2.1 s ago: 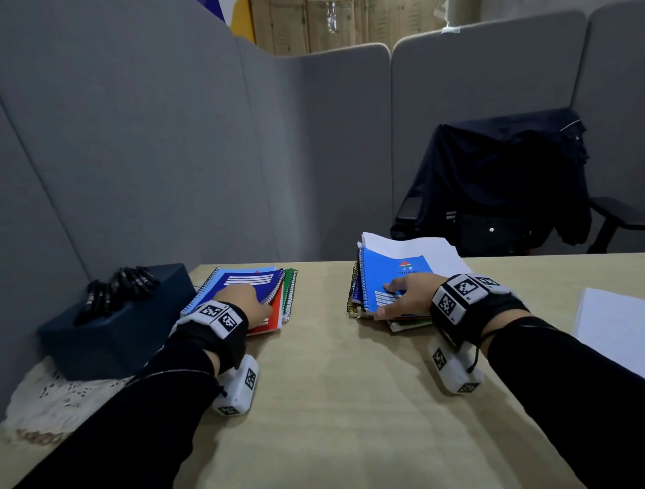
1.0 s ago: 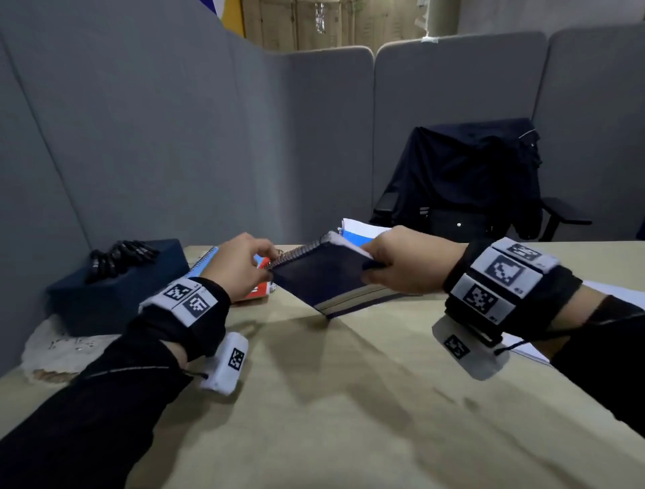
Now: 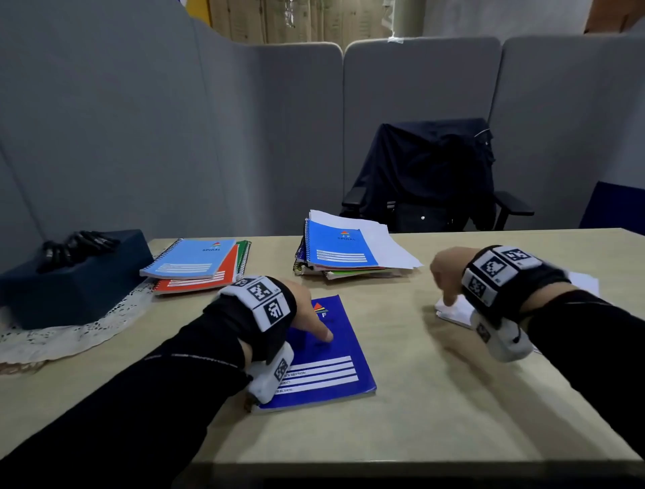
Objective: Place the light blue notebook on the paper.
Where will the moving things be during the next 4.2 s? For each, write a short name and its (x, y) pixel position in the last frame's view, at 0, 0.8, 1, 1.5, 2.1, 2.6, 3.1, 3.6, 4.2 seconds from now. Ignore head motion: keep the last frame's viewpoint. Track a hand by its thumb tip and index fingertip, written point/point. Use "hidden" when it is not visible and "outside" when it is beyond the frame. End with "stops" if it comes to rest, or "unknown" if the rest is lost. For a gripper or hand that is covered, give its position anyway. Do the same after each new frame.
dark blue spiral notebook: (314, 353) (314, 353) (329, 365) (309, 354) (281, 364) (269, 377) (298, 356) (209, 380) (171, 362)
white sheet of paper: (519, 302) (511, 303) (508, 302) (487, 291) (327, 294) (316, 305) (335, 305) (286, 345) (260, 352)
left hand: (335, 337)/(303, 318) (375, 338)/(330, 319) (364, 335)/(329, 324) (296, 279)/(297, 284) (249, 254)/(249, 272) (267, 249)/(279, 290) (289, 323)/(269, 339) (228, 313)/(207, 332) (191, 254)/(197, 260)
right hand: (441, 305)/(447, 288) (480, 304)/(482, 307) (479, 307)/(484, 308) (487, 241)/(489, 250) (295, 328)/(292, 332) (274, 401)/(246, 374) (350, 297)/(361, 310) (253, 391)/(227, 355) (259, 298)/(255, 278)

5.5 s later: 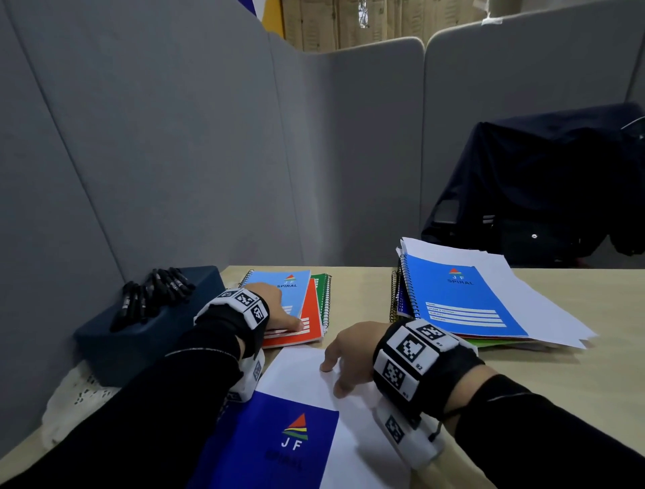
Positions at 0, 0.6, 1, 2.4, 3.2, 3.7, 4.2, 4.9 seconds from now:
light blue spiral notebook: (279, 290) (269, 276) (254, 322) outside outside outside outside outside
left hand: (304, 322)/(276, 310) (244, 245)/(242, 245) (229, 252)/(228, 269) outside/(503, 473) (541, 450)/(527, 484) (538, 437)/(510, 473) (537, 439)/(506, 467) (522, 428)/(501, 464)
right hand: (334, 388)/(322, 361) (335, 395)/(327, 363) (370, 384)/(353, 346) (614, 460)/(577, 434) outside outside outside outside

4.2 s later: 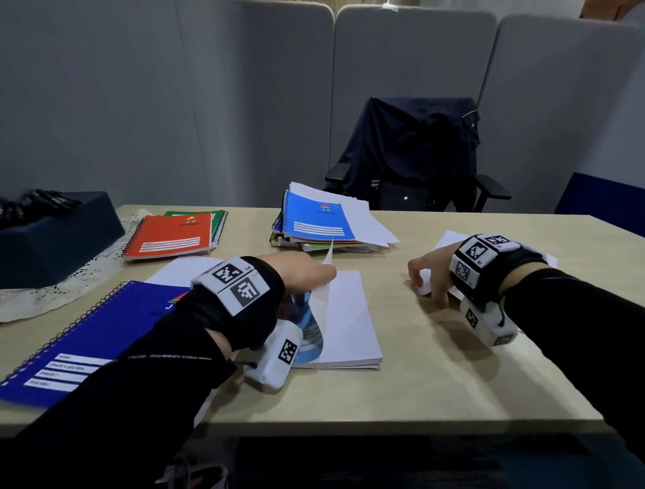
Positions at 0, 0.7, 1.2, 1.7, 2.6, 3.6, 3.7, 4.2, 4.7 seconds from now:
light blue spiral notebook: (333, 321) (329, 319) (321, 317) (297, 326) (324, 317) (170, 292) (145, 309) (141, 343) (141, 343)
white sheet of paper: (479, 267) (491, 269) (470, 265) (334, 261) (361, 276) (229, 278) (213, 293) (219, 333) (219, 333)
left hand: (328, 272)/(313, 293) (322, 268)/(310, 292) (299, 232)/(295, 249) (254, 223)/(264, 246) (295, 275)/(281, 297) (134, 248)/(137, 233) (108, 270)/(113, 250) (128, 270)/(116, 278) (152, 224)/(140, 228)
right hand: (443, 301)/(422, 285) (450, 293)/(450, 282) (434, 207)/(426, 198) (291, 290)/(298, 291) (375, 280)/(358, 287) (239, 278)/(228, 265) (227, 281)/(211, 273) (227, 285)/(212, 275) (178, 313)/(167, 290)

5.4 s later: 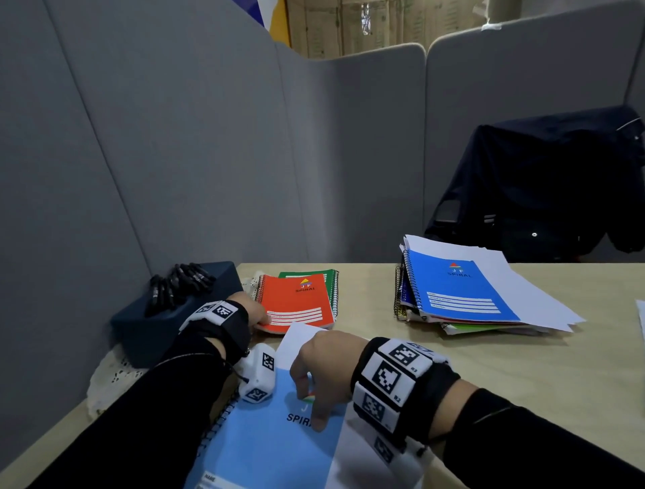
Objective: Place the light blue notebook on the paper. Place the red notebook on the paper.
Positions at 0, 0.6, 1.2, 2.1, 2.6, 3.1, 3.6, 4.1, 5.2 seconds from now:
red spiral notebook: (296, 302) (276, 229) (464, 337) outside (572, 476) (544, 474) (536, 467) (524, 456) (493, 406)
white sheet of paper: (641, 318) (641, 318) (641, 318) (641, 318) (641, 318) outside outside (580, 306) (610, 410)
left hand: (270, 323)/(256, 320) (243, 250)/(236, 246) (387, 339)/(388, 346) outside/(571, 465) outside/(602, 468) (560, 411)/(542, 423) (543, 407)/(552, 389) (512, 402)/(498, 395) (474, 390)/(432, 387)
right hand: (311, 420)/(299, 389) (315, 433)/(304, 395) (496, 336)/(493, 327) outside outside/(642, 375) outside/(631, 360) outside (583, 349)/(585, 356) outside/(636, 387)

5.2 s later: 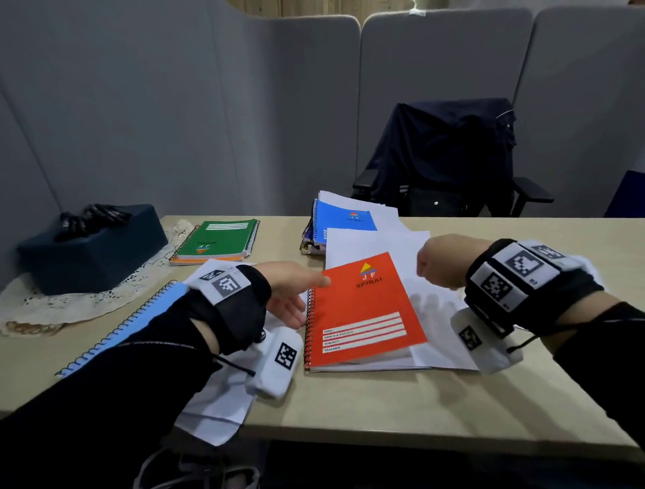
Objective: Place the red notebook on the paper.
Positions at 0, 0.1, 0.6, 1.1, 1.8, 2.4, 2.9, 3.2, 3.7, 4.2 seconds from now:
red spiral notebook: (363, 311) (361, 316) (362, 312) (260, 263) (206, 328) (199, 346) stops
white sheet of paper: (408, 282) (408, 282) (413, 276) (315, 243) (258, 305) (215, 267) stops
left hand: (331, 281)/(311, 289) (332, 284)/(314, 295) (333, 285)/(337, 286) (227, 238)/(239, 240) (142, 311)/(150, 302) (173, 232)/(168, 243) (192, 234)/(178, 237) unknown
right hand: (432, 264)/(430, 273) (423, 273)/(416, 281) (420, 294)/(415, 297) (345, 256)/(361, 251) (279, 313)/(283, 310) (252, 264)/(263, 250) unknown

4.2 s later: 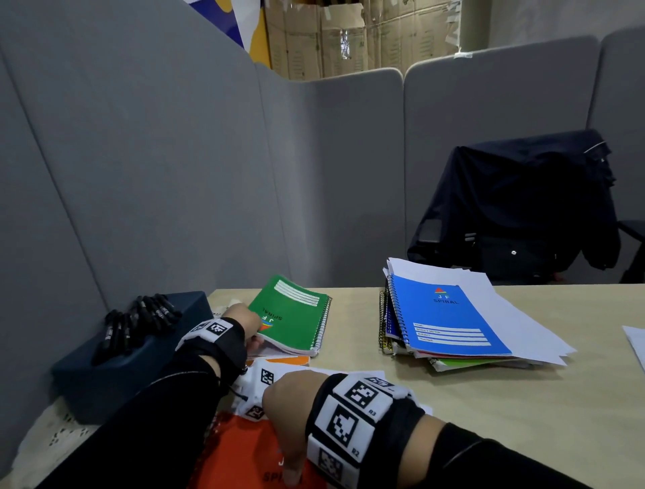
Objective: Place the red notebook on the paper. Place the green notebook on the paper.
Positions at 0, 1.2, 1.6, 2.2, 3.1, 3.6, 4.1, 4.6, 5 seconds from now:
green spiral notebook: hidden (344, 333) (454, 395) outside outside outside outside outside outside
white sheet of paper: (636, 343) (636, 343) (636, 343) (636, 343) (636, 343) outside (628, 387) (521, 398) (563, 429)

